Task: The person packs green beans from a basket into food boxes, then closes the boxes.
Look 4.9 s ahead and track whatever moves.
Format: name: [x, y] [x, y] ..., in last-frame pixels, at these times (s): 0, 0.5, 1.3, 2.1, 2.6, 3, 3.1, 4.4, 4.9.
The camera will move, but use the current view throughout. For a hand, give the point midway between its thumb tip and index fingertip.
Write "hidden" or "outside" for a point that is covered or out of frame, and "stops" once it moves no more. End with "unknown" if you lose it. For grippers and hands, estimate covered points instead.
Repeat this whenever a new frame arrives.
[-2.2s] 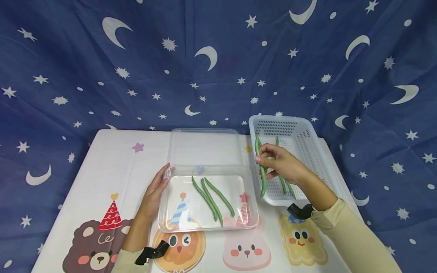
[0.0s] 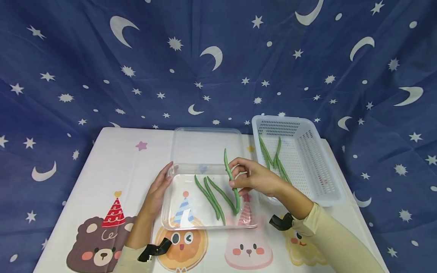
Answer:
green bean: [232, 181] [220, 203] stops
green bean: [281, 171] [281, 171] [281, 171] [281, 171] [281, 171] [281, 171] [281, 171] [287, 178] [286, 176]
right hand: [228, 177] [230, 179] [262, 154] [278, 144] [277, 149] [276, 154] [275, 154] [278, 160] [277, 169]

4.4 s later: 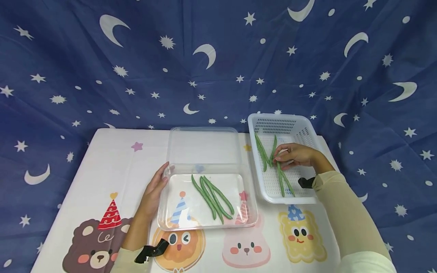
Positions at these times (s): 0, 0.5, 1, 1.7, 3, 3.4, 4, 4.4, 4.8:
green bean: [280, 177] [280, 175] [277, 166] [270, 164] [243, 173] [240, 175] [237, 181] [235, 182] [225, 187]
right hand: [275, 158] [274, 167] [269, 154] [264, 145] [240, 156] [236, 159] [231, 165] [229, 167] [227, 169]

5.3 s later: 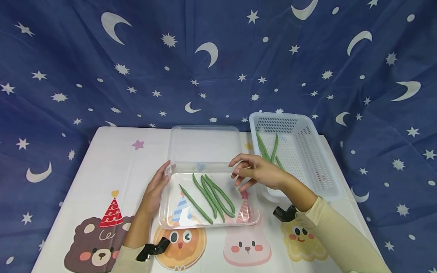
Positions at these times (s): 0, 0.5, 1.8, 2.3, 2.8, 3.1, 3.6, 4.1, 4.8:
right hand: [232, 169] [252, 152] [276, 145] [276, 150] [275, 154] stops

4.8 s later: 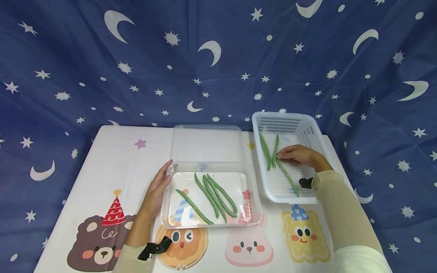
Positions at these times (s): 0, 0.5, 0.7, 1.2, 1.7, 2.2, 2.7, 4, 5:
green bean: [287, 176] [288, 177] [288, 176] [290, 174] [285, 159] [272, 159] [263, 163] [234, 172] [227, 180]
right hand: [277, 156] [278, 157] [281, 157] [285, 167] [278, 148] [267, 148] [258, 150] [227, 162] [222, 171]

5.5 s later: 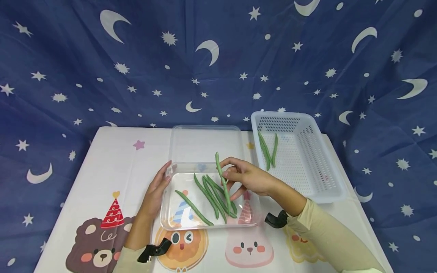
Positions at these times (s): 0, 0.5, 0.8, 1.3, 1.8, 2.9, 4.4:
green bean: [224, 182] [216, 190] [213, 194] stops
right hand: [219, 172] [219, 175] [224, 177] [240, 159] [266, 127] [277, 132] [273, 149]

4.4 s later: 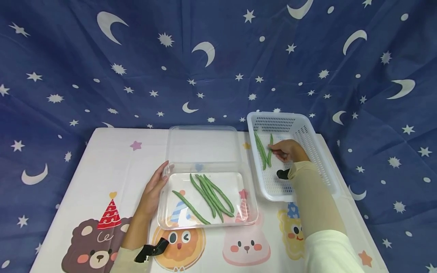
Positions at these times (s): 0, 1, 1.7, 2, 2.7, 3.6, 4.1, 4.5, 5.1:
green bean: [270, 149] [270, 150] [272, 147] [272, 148] [271, 152] [257, 164] [257, 167] [252, 168] [249, 170]
right hand: [269, 149] [268, 150] [271, 146] [272, 145] [269, 150] [256, 160] [255, 161] [252, 163] [249, 165]

